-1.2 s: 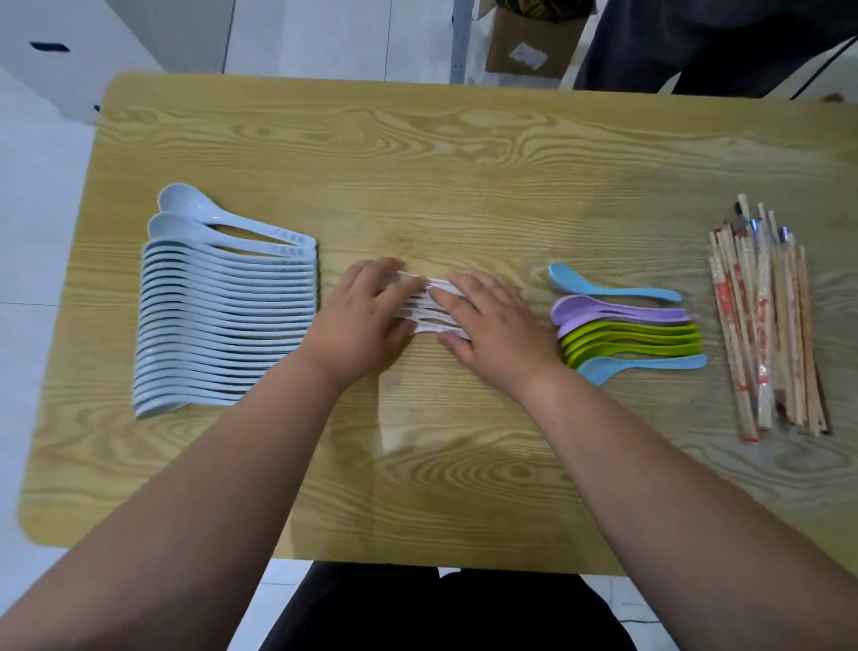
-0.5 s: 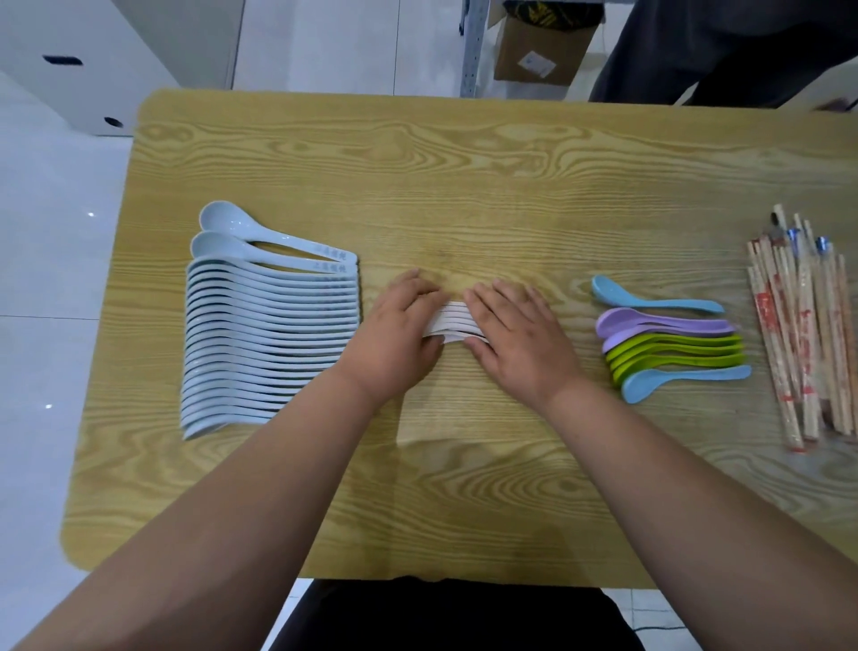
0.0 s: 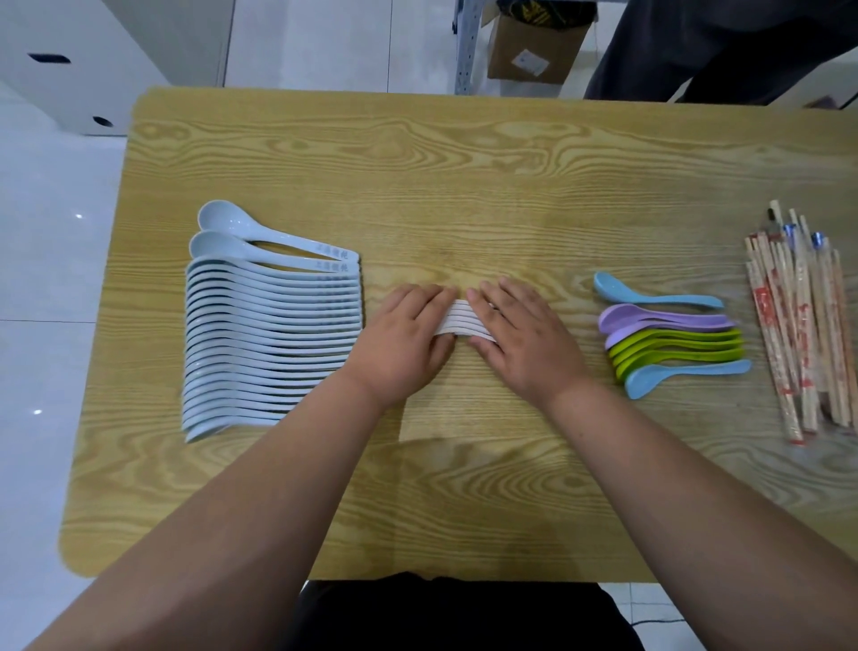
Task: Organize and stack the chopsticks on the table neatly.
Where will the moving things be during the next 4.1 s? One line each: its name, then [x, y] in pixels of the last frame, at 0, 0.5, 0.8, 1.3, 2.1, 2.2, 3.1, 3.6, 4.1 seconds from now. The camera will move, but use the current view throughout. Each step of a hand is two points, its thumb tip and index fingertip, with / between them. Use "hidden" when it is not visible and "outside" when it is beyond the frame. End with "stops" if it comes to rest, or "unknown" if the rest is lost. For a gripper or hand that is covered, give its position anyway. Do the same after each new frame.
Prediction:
stack of white spoons: [460, 319] [466, 318] [467, 316] [469, 315] [462, 331] [487, 332] stops
large pale blue spoon: [268, 235] [268, 235] [268, 235] [268, 235] [268, 235] [268, 235] [264, 232] [260, 252] [265, 252]
left hand: [441, 332]/[441, 289] [447, 330]/[447, 289] [436, 328]/[449, 290] [444, 327]/[452, 292] [448, 348]/[440, 292] [428, 346]/[418, 292] [301, 426]/[288, 350] stops
right hand: [474, 332]/[478, 288] [476, 331]/[486, 284] [478, 330]/[484, 290] [482, 333]/[488, 291] [471, 347]/[482, 291] [459, 346]/[469, 290] [281, 233]/[287, 245] [271, 249]/[259, 250] [285, 250]/[270, 246]

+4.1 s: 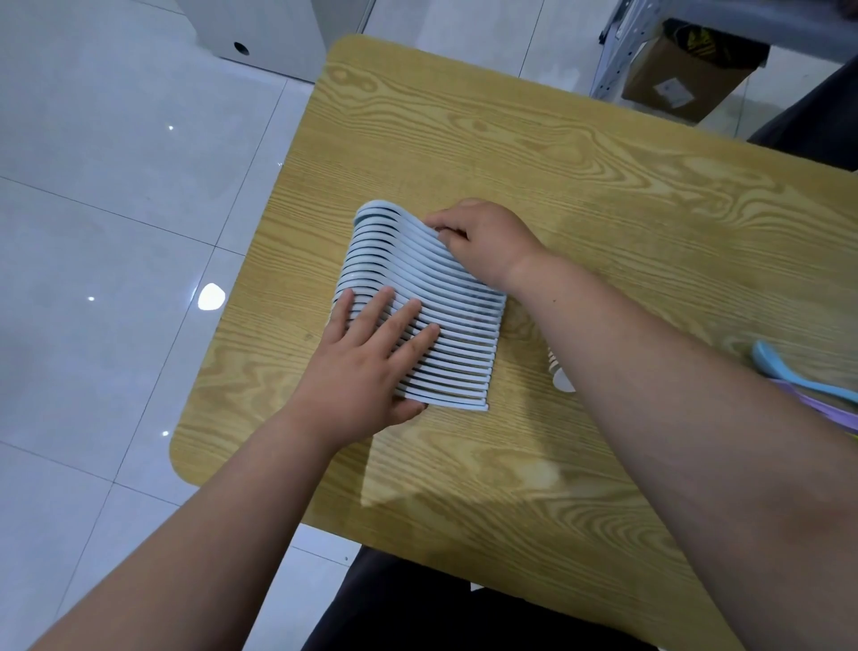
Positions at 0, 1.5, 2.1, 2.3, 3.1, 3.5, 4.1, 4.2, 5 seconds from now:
stack of green, purple and blue spoons: [823, 438] [823, 438] [823, 438] [823, 438] [800, 433] [802, 432] [797, 425] stops
small sky-blue spoon: [810, 382] [810, 382] [810, 382] [810, 382] [802, 390] [784, 398] [779, 392] stops
left hand: [417, 403]/[423, 324] [439, 359]/[439, 306] [686, 475]/[680, 419] [756, 454]/[773, 403] [779, 389]/[775, 374] [738, 445]/[758, 390] [741, 429]/[749, 375] [735, 429]/[750, 376] [733, 424]/[749, 371]
right hand: [445, 229]/[427, 219] [475, 292]/[474, 242] [744, 473]/[740, 434] [822, 509]/[825, 467] [805, 458]/[817, 405] [800, 453]/[823, 400] [807, 440]/[815, 392] stops

